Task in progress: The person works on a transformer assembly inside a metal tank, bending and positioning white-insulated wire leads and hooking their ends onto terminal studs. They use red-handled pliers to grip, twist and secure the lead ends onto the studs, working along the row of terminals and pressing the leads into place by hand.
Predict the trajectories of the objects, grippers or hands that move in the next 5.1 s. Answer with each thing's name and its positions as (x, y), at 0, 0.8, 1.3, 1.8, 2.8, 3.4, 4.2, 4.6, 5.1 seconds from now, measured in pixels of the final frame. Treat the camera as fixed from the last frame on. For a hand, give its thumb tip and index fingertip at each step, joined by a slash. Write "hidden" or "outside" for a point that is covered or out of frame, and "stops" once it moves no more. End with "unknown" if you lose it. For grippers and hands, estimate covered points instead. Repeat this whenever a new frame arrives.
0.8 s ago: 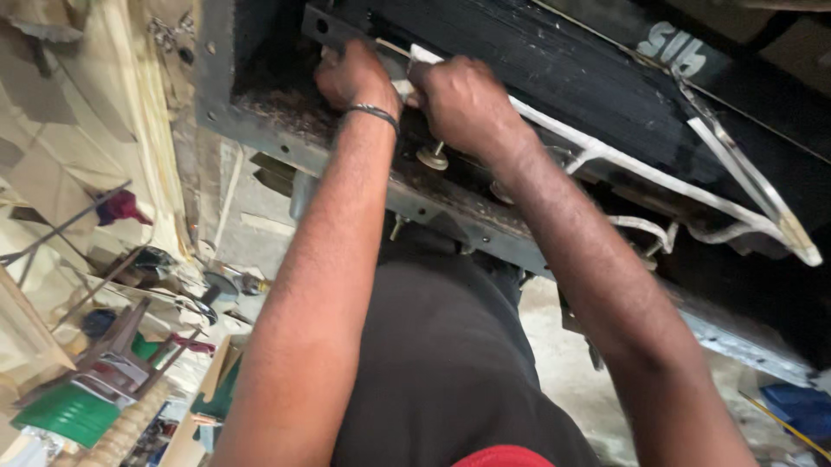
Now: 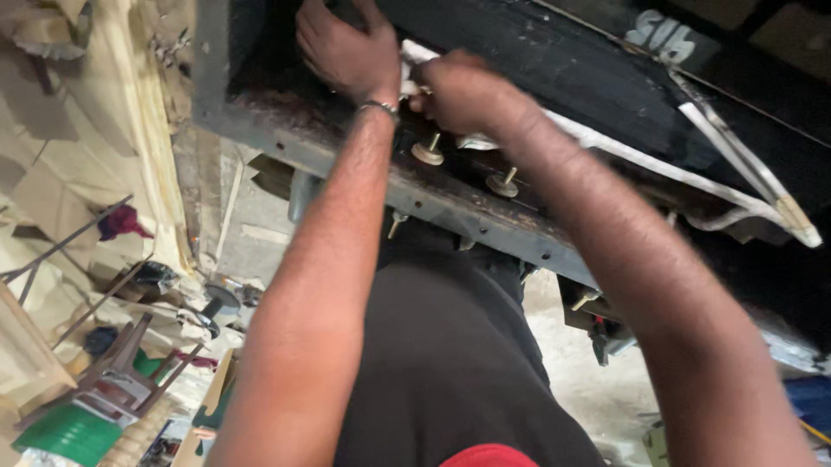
red-handled pliers: (599, 342) (599, 342) (599, 342) (599, 342) (619, 391) (583, 266) (504, 74) (492, 71) (499, 76)
white-insulated wire lead: (410, 88) (405, 118) (392, 102) (414, 96) (387, 97) (387, 97) (366, 103) (361, 102) (373, 100)
left hand: outside (406, 17)/outside (424, 116)/(422, 105) (434, 126)/(435, 116) (465, 238)/(465, 210) (559, 281)/(567, 269) (312, 91)/(303, 82) (313, 106)/(297, 97) (318, 108)/(300, 108)
right hand: (419, 104)/(420, 90) (414, 131)/(415, 114) (533, 212)/(538, 183) (612, 371)/(618, 371) (634, 404)/(635, 405) (555, 283)/(560, 265) (550, 74)/(539, 61) (540, 76)/(528, 54) (565, 40)/(508, 6)

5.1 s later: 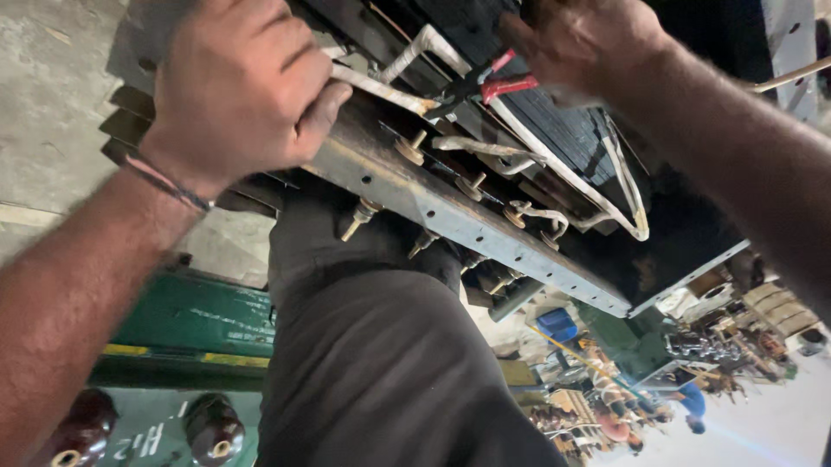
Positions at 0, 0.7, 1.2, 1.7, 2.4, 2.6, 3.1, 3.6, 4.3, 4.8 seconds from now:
red-handled pliers: (480, 82) (479, 96) (476, 140) (468, 150) (486, 138) (469, 153) (462, 121) (457, 159) (488, 196) (496, 199)
white-insulated wire lead: (348, 75) (365, 86) (367, 89) (345, 80) (312, 86) (310, 85) (296, 88) (295, 90) (285, 89) (279, 95)
left hand: (334, 84)/(311, 78) (334, 71)/(304, 63) (349, 56)/(318, 40) (348, 96)/(317, 48) (352, 216)/(378, 115) (354, 213)/(375, 121) (358, 219)/(363, 136) (362, 228)/(364, 142) (377, 243)/(369, 132) (381, 236)/(380, 128)
right hand: (551, 68)/(508, 18) (538, 84)/(512, 47) (496, 146)/(527, 111) (497, 181)/(512, 129) (499, 196)/(510, 141) (480, 197)/(490, 150) (480, 175)/(472, 102) (479, 198)/(460, 135) (513, 241)/(499, 224) (566, 225)/(550, 217)

